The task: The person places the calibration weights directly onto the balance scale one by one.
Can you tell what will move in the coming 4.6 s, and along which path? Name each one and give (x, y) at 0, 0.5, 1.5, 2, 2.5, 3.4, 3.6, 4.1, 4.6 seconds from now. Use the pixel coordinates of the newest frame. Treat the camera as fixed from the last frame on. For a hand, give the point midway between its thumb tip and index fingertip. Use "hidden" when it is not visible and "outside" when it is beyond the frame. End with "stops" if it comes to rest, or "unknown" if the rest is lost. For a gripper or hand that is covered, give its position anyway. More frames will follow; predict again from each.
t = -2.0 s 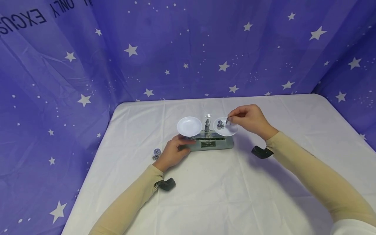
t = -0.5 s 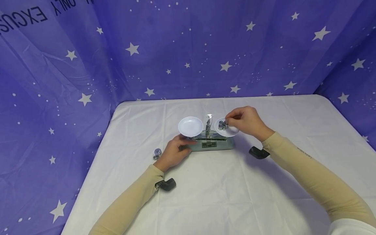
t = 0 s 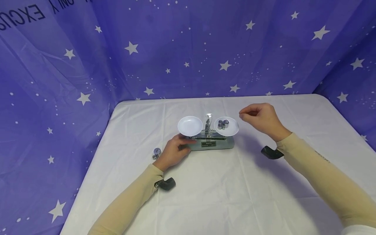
small steel calibration weight: hidden (268, 151) (268, 151) (268, 151) (268, 151) (264, 150) (263, 149) (262, 136) (249, 123)
right hand: (241, 115) (267, 124) (278, 143) (273, 148) (269, 150) (266, 149) (265, 148) (264, 134) (249, 121)

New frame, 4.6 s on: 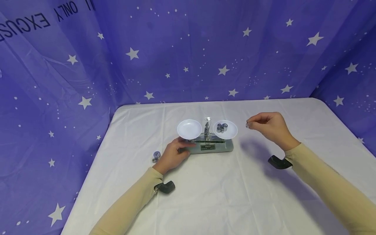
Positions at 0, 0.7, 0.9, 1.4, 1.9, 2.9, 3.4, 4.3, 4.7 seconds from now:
small steel calibration weight: (247, 125) (231, 126) (230, 127) (228, 129) stops
right hand: (247, 124) (231, 126) (230, 127) (228, 128) (228, 128) (246, 122) (251, 131) (231, 146) (225, 147)

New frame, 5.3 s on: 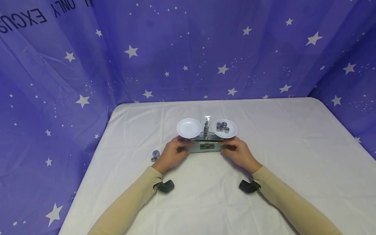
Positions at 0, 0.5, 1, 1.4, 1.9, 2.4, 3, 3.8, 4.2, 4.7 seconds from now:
left hand: (190, 149) (190, 149) (190, 149) (190, 149) (178, 142) (158, 143) (149, 150) (153, 153) stops

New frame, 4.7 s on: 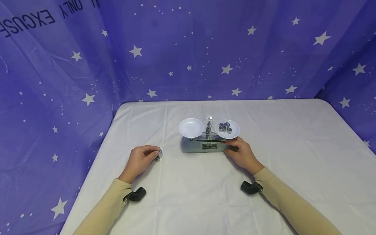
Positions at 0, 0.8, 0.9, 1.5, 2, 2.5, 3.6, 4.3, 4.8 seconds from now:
large steel calibration weight: (160, 153) (159, 146) (159, 145) (164, 140) (167, 137) (170, 131) (195, 123) (197, 126) (196, 127)
left hand: (157, 152) (156, 143) (156, 142) (161, 137) (166, 134) (169, 127) (196, 119) stops

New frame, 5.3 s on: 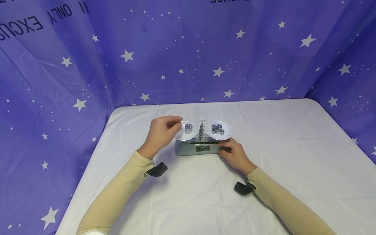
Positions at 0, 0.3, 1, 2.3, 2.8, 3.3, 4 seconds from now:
left hand: (180, 122) (161, 126) (145, 148) (146, 160) stops

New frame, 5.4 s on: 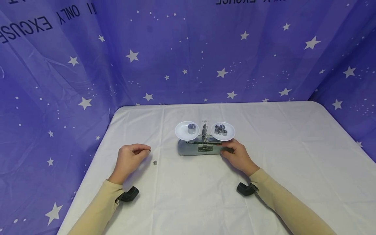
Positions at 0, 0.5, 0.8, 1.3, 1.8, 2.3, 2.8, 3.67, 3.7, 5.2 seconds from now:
tiny steel calibration weight: (149, 151) (161, 139) (169, 133) (179, 126) (184, 125) (184, 124) (186, 125) stops
left hand: (147, 151) (158, 138) (166, 131) (178, 126) (183, 124) (183, 123) (183, 122) (186, 125) (186, 125) (155, 134)

